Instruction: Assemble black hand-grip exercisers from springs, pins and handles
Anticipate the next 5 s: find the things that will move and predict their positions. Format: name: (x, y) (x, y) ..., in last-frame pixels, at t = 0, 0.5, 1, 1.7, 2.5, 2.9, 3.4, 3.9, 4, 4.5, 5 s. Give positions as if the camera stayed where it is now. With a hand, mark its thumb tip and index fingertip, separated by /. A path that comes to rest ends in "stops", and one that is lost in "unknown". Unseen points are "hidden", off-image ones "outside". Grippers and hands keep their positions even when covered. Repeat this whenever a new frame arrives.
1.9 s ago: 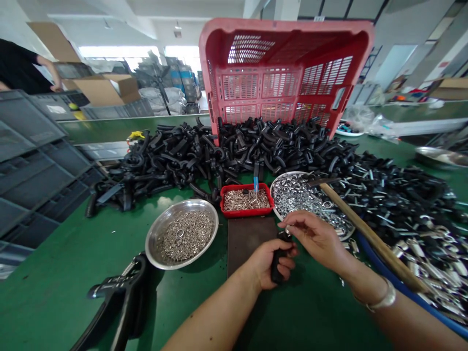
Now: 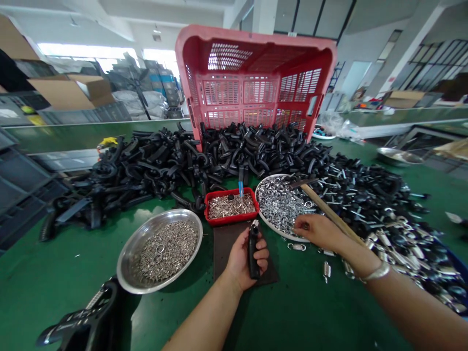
right hand: (294, 230)/(296, 232) (328, 196)/(324, 197) (298, 177)/(296, 177) (285, 186)/(286, 183) (318, 211)/(311, 211) (320, 211)/(313, 213) (304, 212)/(295, 210) (285, 221)/(282, 221) (286, 219)/(285, 220) (266, 235)/(261, 227) (265, 230)/(260, 226)

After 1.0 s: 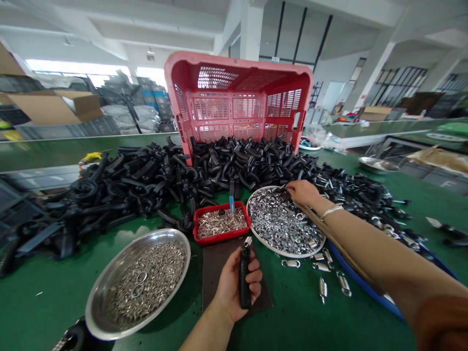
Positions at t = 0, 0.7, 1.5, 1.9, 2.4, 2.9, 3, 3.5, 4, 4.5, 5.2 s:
black plastic grip handle: (245, 277) (245, 279) (246, 279) (246, 279) (245, 277) (247, 277) (247, 276) (249, 278) (245, 277) (242, 280) (234, 278)
silver coil spring: (248, 242) (249, 242) (250, 242) (249, 243) (249, 242) (250, 242) (250, 242) (252, 247) (244, 243) (242, 244) (238, 245)
adjusting bolt with black knob: hidden hidden hidden hidden hidden hidden hidden (265, 252) (262, 247) (255, 258) (239, 280)
left hand: (241, 248)/(251, 255) (244, 248)/(252, 255) (246, 249)/(253, 256) (244, 248)/(253, 257) (244, 248)/(252, 255) (245, 249)/(254, 255) (245, 249)/(254, 255) (246, 248)/(257, 254) (248, 248)/(252, 251) (245, 250)/(248, 257) (218, 260)/(238, 276)
right hand: (288, 189)/(286, 189) (276, 198)/(277, 195) (310, 223)/(302, 223) (312, 223)/(305, 226) (296, 226)/(286, 223) (278, 236)/(275, 236) (279, 233)/(277, 234) (258, 254)/(252, 245) (256, 249)/(251, 244) (237, 255)/(234, 222) (261, 309)/(237, 298)

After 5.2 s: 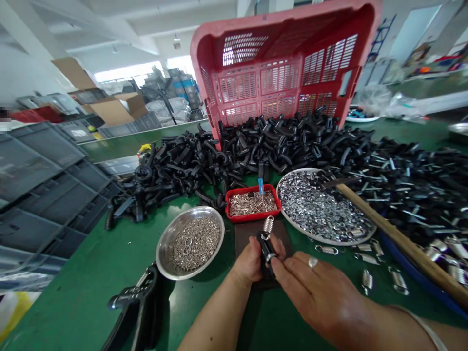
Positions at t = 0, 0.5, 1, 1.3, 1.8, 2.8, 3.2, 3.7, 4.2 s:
black plastic grip handle: (265, 253) (267, 245) (268, 253) (269, 252) (268, 240) (262, 246) (260, 247) (268, 238) (263, 249)
silver coil spring: (268, 225) (266, 219) (271, 224) (267, 223) (262, 226) (258, 216) (259, 218) (270, 224) (269, 236)
adjusting bolt with black knob: (271, 255) (283, 231) (283, 233) (281, 230) (277, 228) (275, 226) (273, 229) (279, 238) (269, 254)
left hand: (250, 236)/(269, 253) (273, 227)/(276, 234) (269, 224)/(279, 238) (266, 223)/(277, 237) (278, 233)/(279, 224) (264, 221)/(267, 228) (265, 221)/(267, 229) (289, 241)/(280, 240) (282, 266)/(268, 253)
right hand: (294, 284)/(269, 270) (283, 232)/(290, 238) (281, 238)/(283, 231) (282, 235)/(285, 231) (280, 221)/(276, 238) (276, 228)/(282, 227) (279, 227)/(286, 236) (286, 252)/(291, 256) (281, 247)/(277, 248)

